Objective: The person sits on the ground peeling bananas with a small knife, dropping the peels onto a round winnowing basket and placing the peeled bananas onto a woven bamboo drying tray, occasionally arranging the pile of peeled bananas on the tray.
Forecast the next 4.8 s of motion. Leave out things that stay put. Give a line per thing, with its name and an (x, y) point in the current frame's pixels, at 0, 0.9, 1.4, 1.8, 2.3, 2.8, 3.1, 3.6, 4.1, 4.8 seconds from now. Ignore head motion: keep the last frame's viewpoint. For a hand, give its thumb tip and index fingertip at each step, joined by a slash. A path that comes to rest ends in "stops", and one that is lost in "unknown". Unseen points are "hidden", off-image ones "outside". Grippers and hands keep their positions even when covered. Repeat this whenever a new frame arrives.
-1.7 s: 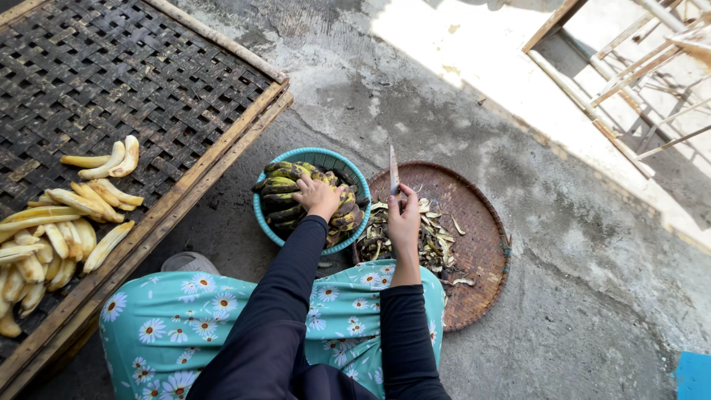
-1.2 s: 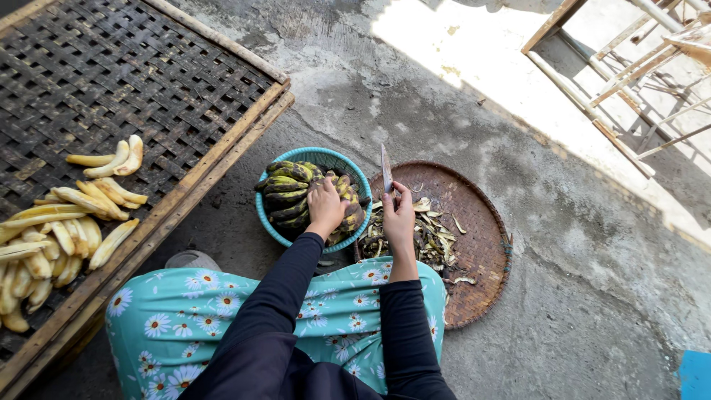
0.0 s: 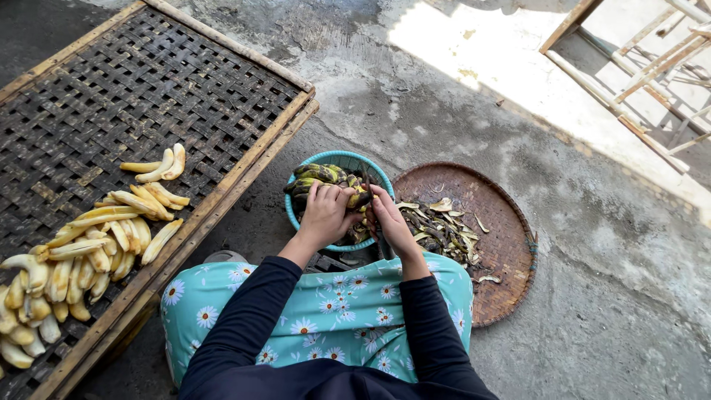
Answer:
small knife with dark handle: (374, 217) (383, 203) (438, 209) (403, 213) (343, 221) (408, 218) (450, 208) (390, 194) (391, 199) (422, 208)
small banana: (345, 198) (349, 197) (312, 170) (341, 186) (349, 190) (352, 191) (348, 185) (365, 200) (361, 196) (323, 182)
left hand: (357, 214)/(351, 190) (355, 208)/(360, 191) (292, 162)/(309, 151) (323, 176)/(341, 178) (335, 181)/(355, 184) (340, 179)/(361, 174) (340, 184)/(352, 177) (372, 209)/(372, 196) (365, 202)/(365, 192) (328, 179)/(319, 170)
right hand: (374, 200)/(363, 187) (391, 187)/(378, 211) (445, 193)/(452, 197) (363, 216)/(364, 183) (356, 233)/(346, 202) (410, 192)/(408, 173) (462, 198)/(473, 196) (369, 198)/(373, 190) (374, 198)/(372, 199) (398, 201)/(416, 185)

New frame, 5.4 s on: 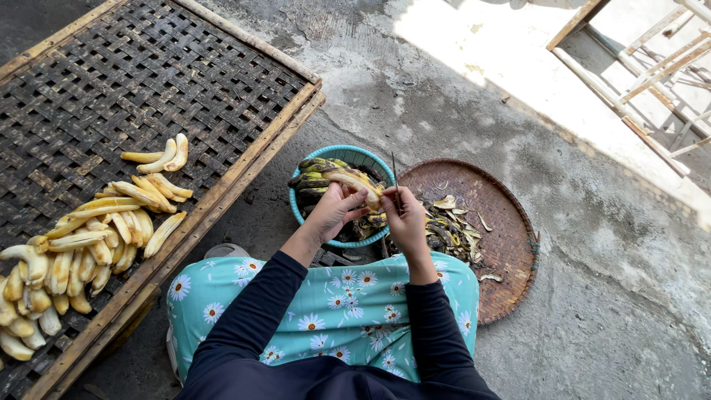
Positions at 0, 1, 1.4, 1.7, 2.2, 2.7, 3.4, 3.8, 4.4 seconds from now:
small knife with dark handle: (397, 194) (415, 197) (413, 189) (395, 179) (394, 181) (406, 186) (334, 216) (334, 215) (367, 199)
small banana: (354, 184) (384, 197) (383, 195) (375, 198) (373, 199) (384, 188) (320, 191) (324, 194) (336, 199)
left hand: (362, 193)/(358, 178) (370, 214)/(376, 196) (365, 180)/(358, 179) (459, 171)/(496, 160) (480, 186)/(479, 189) (334, 167)/(326, 168) (294, 155)/(310, 151) (300, 155)/(314, 155) (314, 163)/(330, 167)
right hand: (383, 197)/(384, 193) (400, 196)/(395, 187) (391, 193)/(393, 187) (374, 190)/(380, 185) (372, 191)/(377, 186) (378, 193)/(386, 185) (342, 229)/(336, 197) (343, 226)/(336, 195) (349, 215)/(344, 188)

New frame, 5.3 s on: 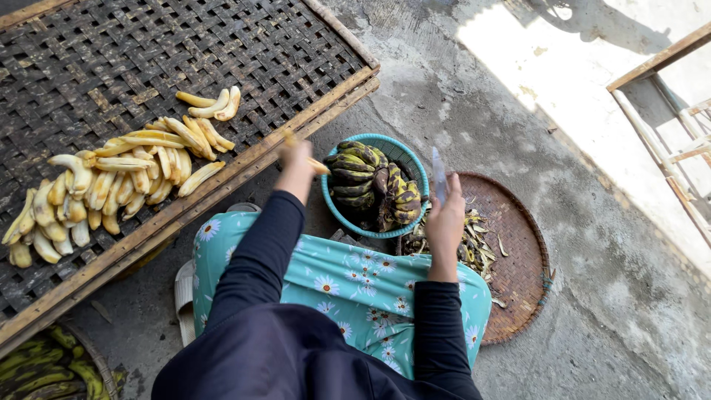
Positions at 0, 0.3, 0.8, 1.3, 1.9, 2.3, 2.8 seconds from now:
small knife with dark handle: (440, 184) (463, 192) (461, 193) (459, 191) (430, 204) (406, 213) (427, 207)
small banana: (308, 158) (232, 130) stops
small banana: hidden hidden (407, 196) (416, 187) (383, 167) (390, 179) (388, 165)
left hand: (308, 139)/(298, 140) (285, 110)/(240, 96) (422, 190)/(417, 166) (421, 194)/(421, 183) (388, 174)/(395, 160) (391, 186)/(399, 176) (380, 166)/(391, 152)
right hand: (437, 199)/(459, 174) (457, 204)/(482, 188) (454, 207)/(475, 194) (452, 205)/(470, 192) (415, 199)/(425, 171) (412, 195)/(408, 186) (441, 194)/(424, 202)

